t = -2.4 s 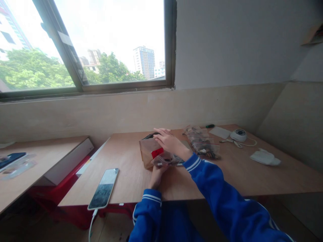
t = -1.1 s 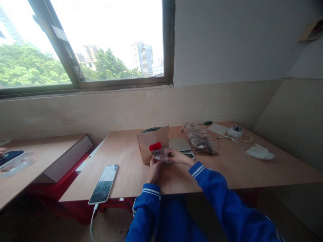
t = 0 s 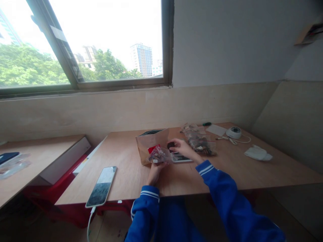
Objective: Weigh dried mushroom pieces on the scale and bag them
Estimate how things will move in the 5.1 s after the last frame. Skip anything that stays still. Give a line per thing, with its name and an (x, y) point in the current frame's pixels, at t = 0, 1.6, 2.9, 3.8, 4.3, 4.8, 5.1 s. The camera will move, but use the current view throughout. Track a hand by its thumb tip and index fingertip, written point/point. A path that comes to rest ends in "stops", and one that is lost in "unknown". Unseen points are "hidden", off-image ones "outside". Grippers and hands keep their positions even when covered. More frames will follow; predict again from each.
clear zip bag for dried mushrooms: (160, 156) (159, 160) (161, 157) (162, 166) (160, 167) (160, 163) (160, 163)
thin dried mushroom pieces: hidden hidden hidden hidden (160, 159) (168, 148) (153, 130)
left hand: (167, 162)/(163, 154) (166, 161)/(163, 155) (164, 163)/(161, 157) (161, 163)/(160, 158) (159, 163)/(159, 159) (159, 161)/(158, 163) (160, 162)/(159, 164)
right hand: (169, 149)/(167, 144) (162, 167)/(157, 159) (169, 142)/(163, 145) unknown

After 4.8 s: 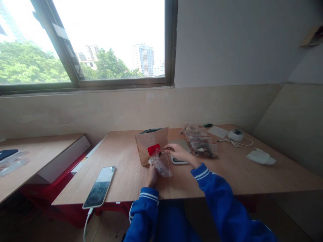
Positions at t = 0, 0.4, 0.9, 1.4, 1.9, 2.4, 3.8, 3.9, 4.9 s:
clear zip bag for dried mushrooms: (160, 165) (160, 164) (161, 165) (160, 166) (161, 160) (162, 161) (167, 158) (167, 158) (177, 156)
thin dried mushroom pieces: (169, 149) (154, 130) (155, 131) hidden hidden hidden hidden hidden hidden
small dark dried mushroom piece: hidden hidden hidden hidden hidden hidden (172, 144) (171, 135) (153, 130)
left hand: (159, 162)/(158, 164) (160, 163)/(159, 165) (160, 163)/(159, 165) (161, 162)/(161, 167) (160, 164)/(159, 162) (165, 164)/(164, 160) (164, 162)/(162, 162) (164, 162)/(162, 162) (165, 165)/(165, 161)
right hand: (165, 151)/(162, 150) (155, 131)/(153, 131) (152, 131)/(152, 134) (143, 134)/(151, 132) (158, 129)/(154, 130) (164, 160)/(161, 160) (174, 146)/(173, 143) (172, 137)/(172, 133) (182, 142)/(181, 145)

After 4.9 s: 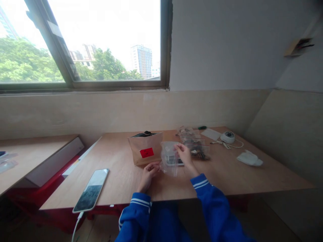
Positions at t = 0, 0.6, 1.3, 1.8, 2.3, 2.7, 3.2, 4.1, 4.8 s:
clear zip bag for dried mushrooms: (169, 159) (160, 169) (125, 171) (126, 167) stops
clear zip bag for dried mushrooms: (199, 153) (199, 153) (199, 153) (194, 148) (201, 157) (179, 170) (161, 178) (171, 167) (154, 169)
left hand: (158, 167)/(159, 164) (153, 159)/(152, 159) (128, 164)/(120, 160) (135, 170)/(134, 162) (133, 174)/(131, 167) (168, 175)/(170, 176) (164, 175)/(166, 180) (172, 176)/(168, 163) (163, 171)/(161, 164)
right hand: (175, 144)/(174, 148) (163, 152)/(163, 154) (147, 134)/(145, 137) (197, 145)/(195, 142) (204, 151)/(203, 153) (180, 163)/(177, 165) (164, 177)/(166, 179) (172, 145)/(175, 144) (160, 174)/(150, 165)

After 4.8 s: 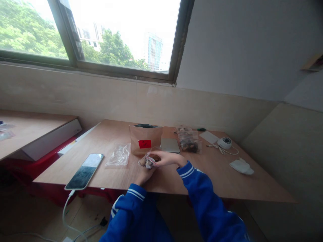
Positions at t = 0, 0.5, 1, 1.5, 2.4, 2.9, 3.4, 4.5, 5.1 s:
bunch of dark and pale dried mushroom pieces: hidden (152, 160) (155, 161) (157, 160) (163, 150) (162, 122) (149, 124) hidden hidden
right hand: (153, 167)/(145, 157) (150, 166)/(143, 160) (150, 171)/(144, 161) (149, 169)/(151, 163) (163, 152)/(162, 144) (162, 124)/(163, 116) (147, 128)/(145, 121) (157, 136)/(151, 136) (152, 165)/(149, 158)

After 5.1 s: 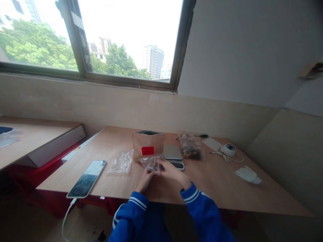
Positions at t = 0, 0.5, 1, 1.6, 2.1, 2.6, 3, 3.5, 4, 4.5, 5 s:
clear zip bag for dried mushrooms: (152, 165) (151, 163) (152, 163) (148, 162) (152, 162) (157, 158) (153, 159) (152, 162) (153, 160) (153, 161) (163, 159)
dark dried mushroom pieces: (161, 167) (168, 152) (146, 132) hidden hidden hidden hidden hidden hidden hidden hidden
tan dried mushroom piece: hidden hidden hidden hidden hidden hidden (165, 161) (164, 154) (151, 129) hidden hidden
right hand: (155, 172)/(152, 165) (165, 147)/(164, 142) (145, 132)/(140, 130) (159, 163)/(153, 162) (155, 165)/(153, 164) (157, 163)/(157, 162) (157, 164)/(156, 162) (161, 156)/(161, 152) (152, 131)/(149, 128) (157, 133)/(149, 130) (170, 149)/(170, 150)

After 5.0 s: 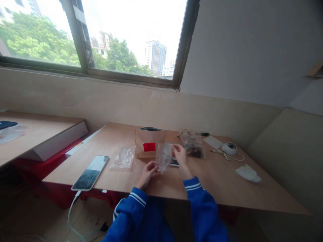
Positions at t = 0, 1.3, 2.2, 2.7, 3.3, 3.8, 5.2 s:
clear zip bag for dried mushrooms: (164, 157) (122, 161) (124, 155) stops
clear zip bag for dried mushrooms: (193, 151) (194, 149) (176, 184) (178, 191) (163, 166) (160, 163) (152, 161)
left hand: (158, 167)/(159, 165) (114, 158)/(114, 164) (153, 172)/(158, 174) (178, 186)/(177, 187) (171, 167)/(170, 170) (171, 167)/(168, 174) (159, 167)/(159, 164)
right hand: (171, 146)/(171, 148) (190, 154)/(191, 146) (185, 172)/(178, 172) (185, 174)/(180, 176) (171, 170)/(170, 170) (173, 165)/(172, 168) (153, 170)/(151, 158)

